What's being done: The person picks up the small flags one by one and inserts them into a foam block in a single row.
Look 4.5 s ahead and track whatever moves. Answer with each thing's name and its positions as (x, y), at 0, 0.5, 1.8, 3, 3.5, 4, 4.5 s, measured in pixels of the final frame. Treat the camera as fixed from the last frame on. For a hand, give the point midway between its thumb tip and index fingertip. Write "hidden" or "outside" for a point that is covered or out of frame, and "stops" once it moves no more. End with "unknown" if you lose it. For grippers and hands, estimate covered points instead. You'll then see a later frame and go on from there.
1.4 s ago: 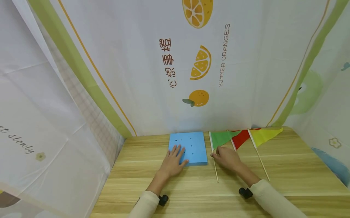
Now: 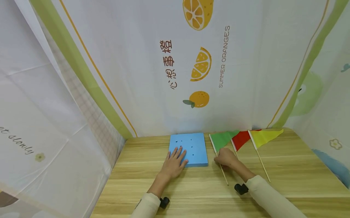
green flag: (217, 142) (217, 139) (214, 116) (212, 111) (209, 107) (204, 106) (199, 106)
right hand: (218, 162) (217, 158) (213, 142) (205, 128) (201, 124) (196, 122) (192, 122)

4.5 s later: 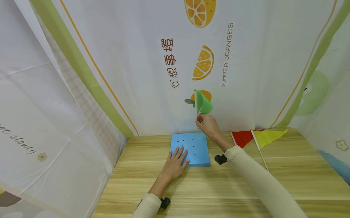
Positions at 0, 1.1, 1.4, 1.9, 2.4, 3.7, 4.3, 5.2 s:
green flag: (201, 106) (196, 109) (195, 110) (194, 114) (195, 114) (193, 116) stops
right hand: (194, 122) (189, 124) (189, 125) (188, 128) (189, 127) (218, 133) (234, 142) (239, 157)

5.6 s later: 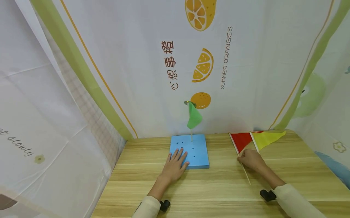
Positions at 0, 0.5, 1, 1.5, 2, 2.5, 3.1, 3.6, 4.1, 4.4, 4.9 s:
red flag: (239, 144) (240, 144) (241, 144) (238, 140) (235, 137) (234, 133) (231, 128) (227, 124) (223, 122) (220, 120) (219, 118)
right hand: (239, 162) (242, 163) (241, 163) (238, 160) (237, 156) (236, 153) (233, 148) (229, 145) (224, 141) (221, 140) (217, 137)

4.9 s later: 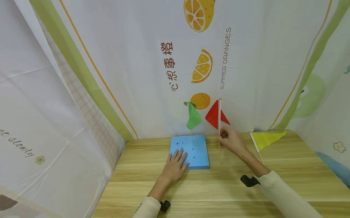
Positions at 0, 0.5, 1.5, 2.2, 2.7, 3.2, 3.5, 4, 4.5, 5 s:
red flag: (218, 118) (215, 116) (209, 113) (205, 112) (200, 110) (197, 112) (195, 114) (195, 114) (194, 118) (195, 118)
right hand: (217, 138) (214, 135) (204, 133) (200, 132) (195, 133) (191, 133) (189, 133) (188, 133) (188, 136) (188, 136)

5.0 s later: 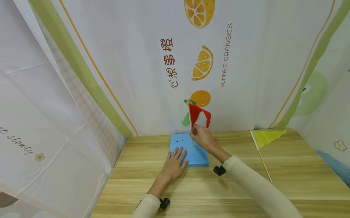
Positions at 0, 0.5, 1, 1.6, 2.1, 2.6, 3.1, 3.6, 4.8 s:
right hand: (188, 134) (190, 136) (199, 138) (215, 140) (230, 141) (242, 144) (254, 150) (259, 158) (259, 161)

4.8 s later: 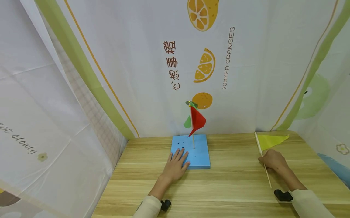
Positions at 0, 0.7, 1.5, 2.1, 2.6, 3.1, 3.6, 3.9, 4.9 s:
yellow flag: (265, 143) (262, 139) (260, 131) (258, 126) (257, 122) (255, 119) (248, 116) (245, 113) (234, 109)
right hand: (261, 164) (258, 159) (256, 150) (252, 146) (250, 144) (246, 140) (240, 137) (236, 135) (225, 131)

